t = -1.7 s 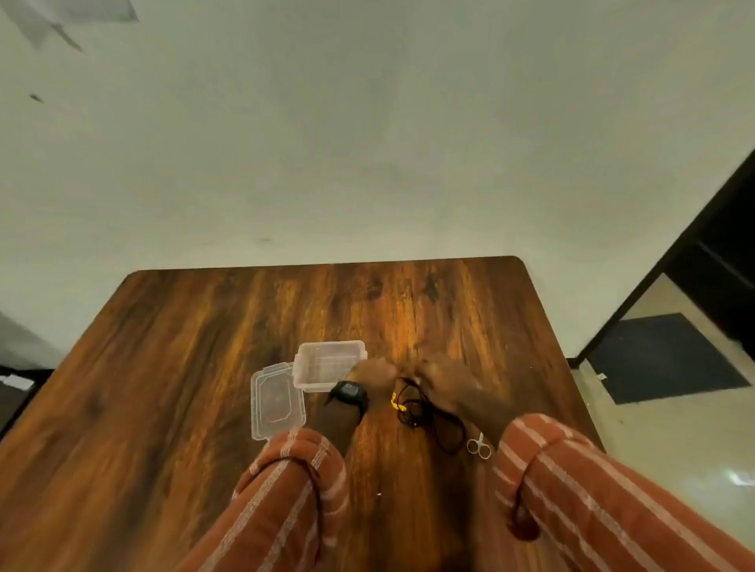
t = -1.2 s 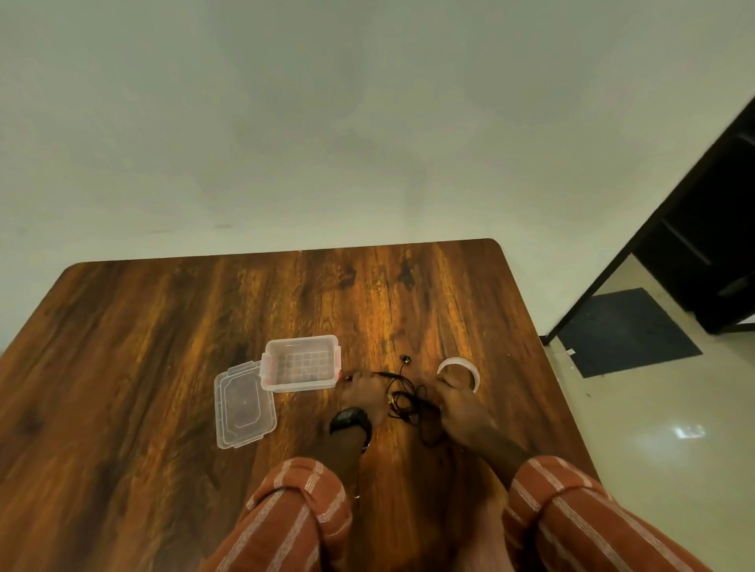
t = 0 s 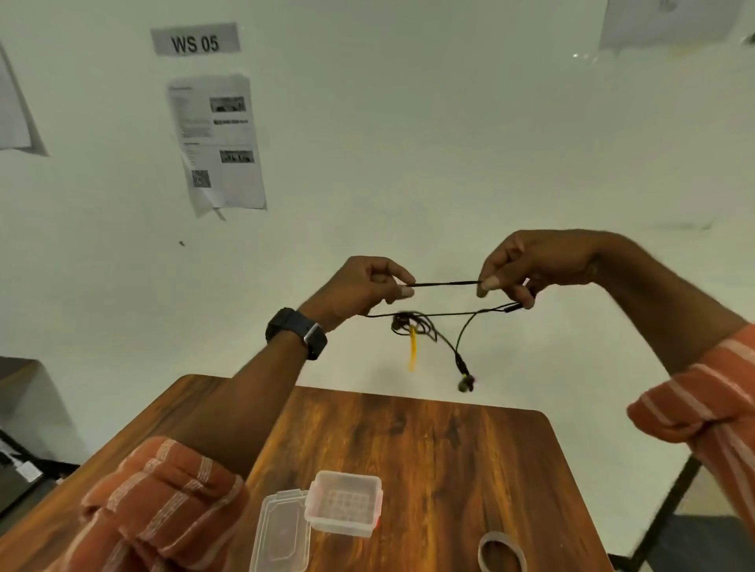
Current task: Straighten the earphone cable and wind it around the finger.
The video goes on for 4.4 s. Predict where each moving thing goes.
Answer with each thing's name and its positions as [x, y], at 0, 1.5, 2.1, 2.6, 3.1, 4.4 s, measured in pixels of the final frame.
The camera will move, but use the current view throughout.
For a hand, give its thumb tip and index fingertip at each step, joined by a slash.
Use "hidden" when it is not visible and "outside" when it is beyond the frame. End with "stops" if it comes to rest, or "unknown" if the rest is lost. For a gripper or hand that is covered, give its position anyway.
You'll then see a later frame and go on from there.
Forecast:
black earphones with yellow tag: [422, 321] [391, 269] [409, 277] [455, 131] [460, 223] [400, 373]
left hand: [407, 292]/[408, 288] [226, 239]/[243, 237] [362, 160]/[366, 175] [310, 165]/[313, 191] [143, 309]/[151, 329] [321, 209]/[343, 192]
right hand: [490, 290]/[485, 295] [656, 297]/[667, 299] [467, 282]/[481, 286] [462, 118]/[467, 139] [531, 201]/[527, 203] [381, 311]/[369, 331]

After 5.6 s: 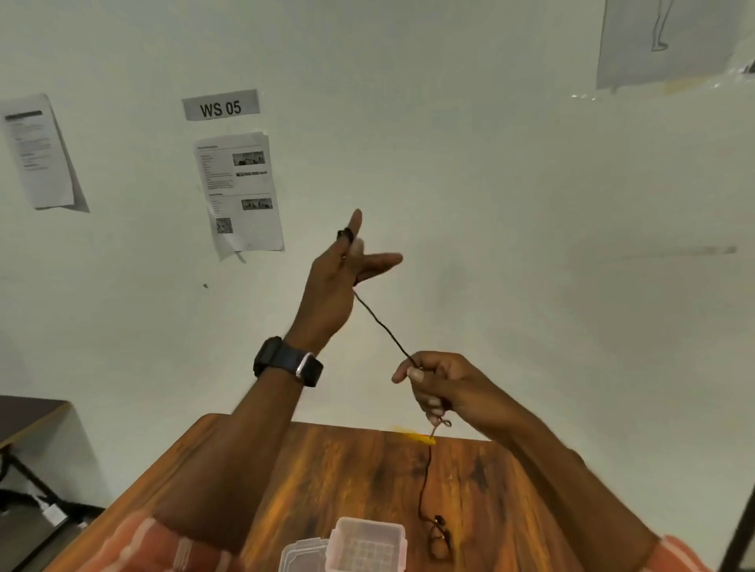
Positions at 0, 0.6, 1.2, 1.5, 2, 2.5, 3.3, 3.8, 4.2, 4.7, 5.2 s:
black earphones with yellow tag: [399, 344] [376, 292] [416, 329] [396, 298] [388, 307] [417, 395] [396, 368] [415, 469] [422, 557] outside outside
left hand: [364, 255]/[371, 232] [336, 224]/[364, 213] [375, 296]/[429, 304] [407, 290]/[415, 303] [371, 264]/[408, 266] [410, 373]/[445, 383] [406, 364]/[416, 370] [413, 431]/[427, 451] [414, 523]/[422, 545] outside outside
right hand: [411, 362]/[400, 378] [407, 381]/[395, 384] [455, 308]/[450, 331] [431, 377]/[419, 394] [406, 408]/[397, 417] [444, 323]/[443, 345] [415, 406]/[414, 410] [409, 429]/[411, 425] [412, 523]/[414, 543] outside outside

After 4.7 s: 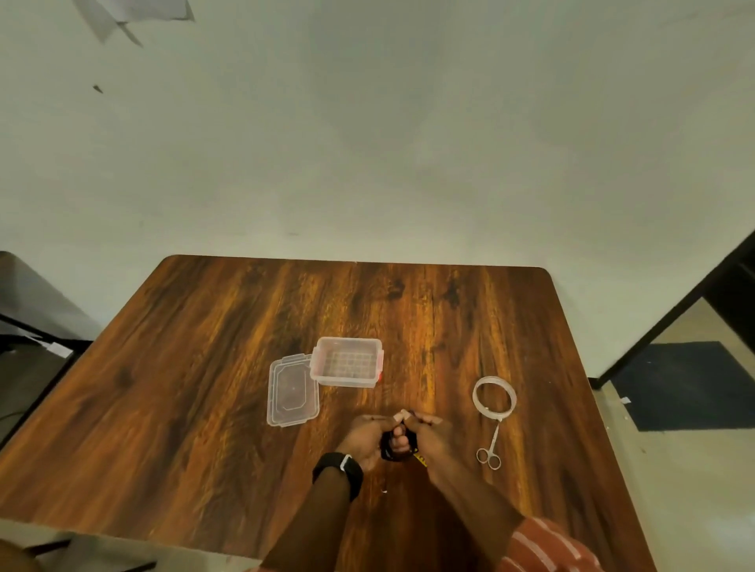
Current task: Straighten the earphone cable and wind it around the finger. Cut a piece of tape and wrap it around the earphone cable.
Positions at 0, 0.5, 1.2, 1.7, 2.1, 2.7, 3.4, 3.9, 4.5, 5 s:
black earphones with yellow tag: [399, 446] [401, 453] [399, 436] [407, 438] [403, 437] [399, 420] [405, 430] stops
white tape roll: [494, 397] [494, 397] [494, 397] [494, 397] [494, 397] [494, 397] [439, 355] [411, 323] [404, 318] [426, 361]
left hand: [401, 421]/[408, 429] [397, 429]/[409, 434] [392, 416]/[399, 417] [399, 423]/[406, 419] [399, 428]/[399, 417] [388, 414]/[390, 404] [447, 374]/[434, 346] [396, 321]/[399, 316] [365, 279]/[365, 278] [392, 314]/[394, 317]
right hand: [404, 422]/[398, 426] [402, 424]/[397, 441] [404, 412]/[404, 410] [407, 419]/[409, 425] [410, 426]/[407, 428] [445, 411]/[453, 397] [449, 371]/[443, 362] [414, 347]/[413, 328] [411, 351]/[409, 337] [492, 397]/[494, 399]

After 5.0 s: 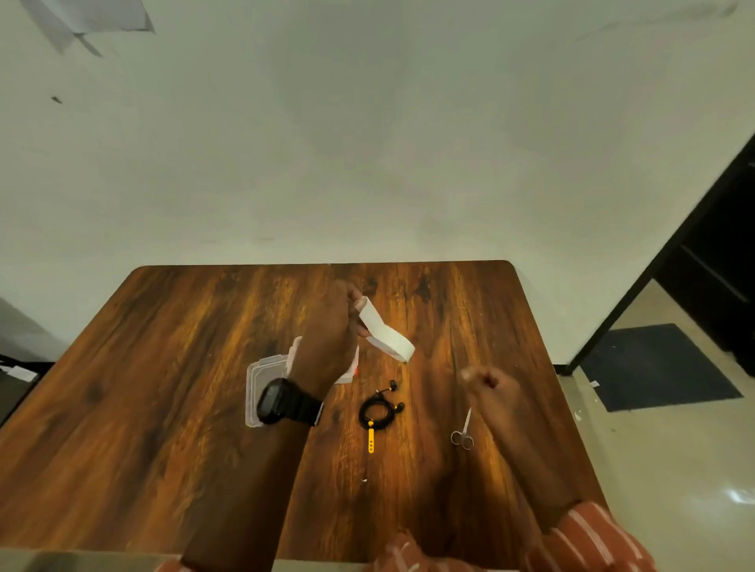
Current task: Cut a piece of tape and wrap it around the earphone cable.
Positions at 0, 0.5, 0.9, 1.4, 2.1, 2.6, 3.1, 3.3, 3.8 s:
white tape roll: [390, 343] [376, 367] [353, 351] [351, 335] [355, 340] [355, 336] [356, 335] [354, 333] [355, 316]
small metal scissors: [464, 433] [474, 424] [450, 435] [416, 402] [422, 368] [407, 324] [384, 303] [380, 302] [380, 296]
left hand: [356, 301]/[359, 304] [353, 327]/[355, 327] [340, 312]/[340, 314] [336, 293]/[337, 300] [340, 291]/[345, 299] [346, 275]/[347, 281] [348, 270]/[349, 275] [346, 266]/[346, 271] [332, 252]/[334, 263]
right hand: [457, 377]/[460, 379] [464, 434]/[477, 436] [457, 442]/[448, 438] [414, 416]/[418, 416] [416, 370]/[417, 358] [408, 343]/[405, 319] [392, 321]/[392, 297] [386, 320]/[386, 298] [395, 314]/[391, 302]

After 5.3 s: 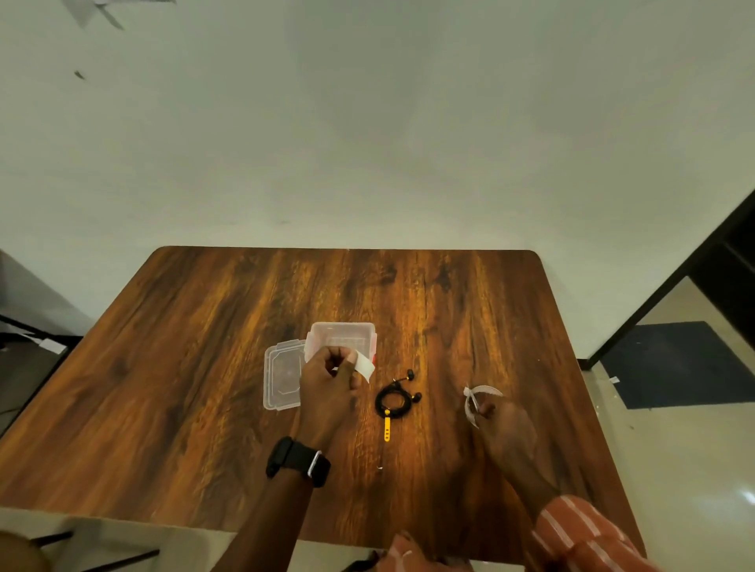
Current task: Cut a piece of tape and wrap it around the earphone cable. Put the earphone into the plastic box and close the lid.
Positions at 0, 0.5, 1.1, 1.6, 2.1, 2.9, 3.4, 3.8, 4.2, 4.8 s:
black earphones with yellow tag: [394, 402] [394, 402] [394, 402] [394, 402] [407, 396] [404, 386] [408, 374] [404, 380] [412, 380] [379, 337]
small metal scissors: [475, 405] [466, 459] stops
piece of white tape: [363, 366] [411, 381] [462, 399] [446, 434] [407, 413] [409, 397] [414, 381] [412, 374] [414, 364] [392, 330]
left hand: [350, 356]/[354, 358] [403, 369]/[409, 371] [407, 407]/[406, 399] [392, 425]/[391, 412] [396, 409]/[406, 400] [391, 403]/[404, 389] [405, 374]/[415, 371] [399, 366]/[406, 357] [407, 372]/[418, 361] [357, 377]/[361, 381]
right hand: [474, 422]/[475, 414] [427, 386]/[419, 384] [460, 409]/[465, 406] [444, 438]/[449, 438] [410, 418]/[411, 413] [410, 392]/[410, 396] [411, 376]/[410, 379] [415, 382]/[405, 368] [413, 366]/[410, 371] [380, 329]/[387, 342]

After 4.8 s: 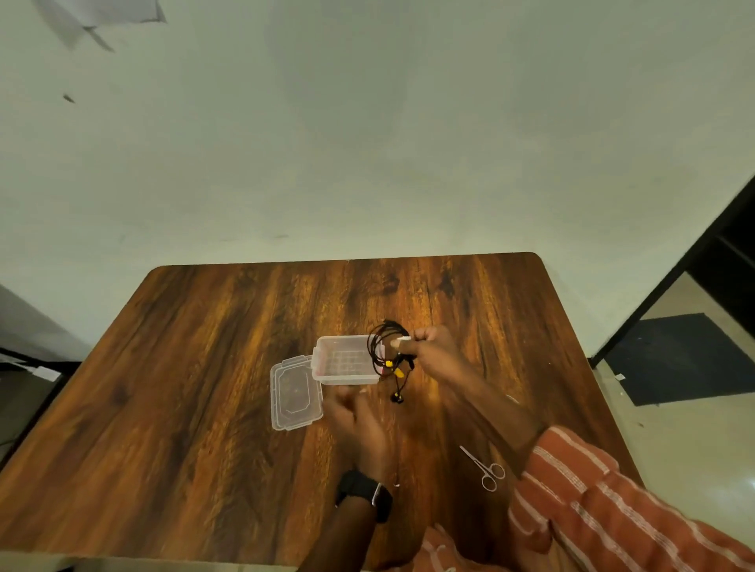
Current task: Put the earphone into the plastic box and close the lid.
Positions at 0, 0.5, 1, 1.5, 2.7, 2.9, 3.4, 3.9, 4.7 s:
black earphones with yellow tag: [390, 350] [361, 341] [349, 358] [355, 363] [384, 381] [389, 383] [383, 378] stops
piece of white tape: [402, 342] [372, 330] [356, 349] [368, 359] hidden hidden hidden [395, 378] [395, 378]
clear plastic box with red clips: [347, 360] [344, 356] [350, 361] [356, 359] [380, 377] stops
clear plastic lid: [296, 392] [296, 392] [296, 392] [284, 391] [400, 383] [451, 392] [451, 399] [378, 371] [376, 374]
left hand: [370, 392]/[374, 396] [331, 347]/[344, 341] [338, 354]/[340, 351] [316, 356]/[315, 348] [368, 360]/[374, 363] [385, 367]/[378, 364] [424, 390]/[411, 385] [345, 368]/[340, 374] [345, 379]/[341, 393]
right hand: [391, 342]/[399, 355] [366, 334]/[371, 332] [356, 349]/[362, 352] [362, 355]/[371, 350] [405, 377]/[396, 364] [409, 392]/[392, 376] [469, 417]/[488, 420] [418, 393]/[421, 393] [410, 385]/[415, 379]

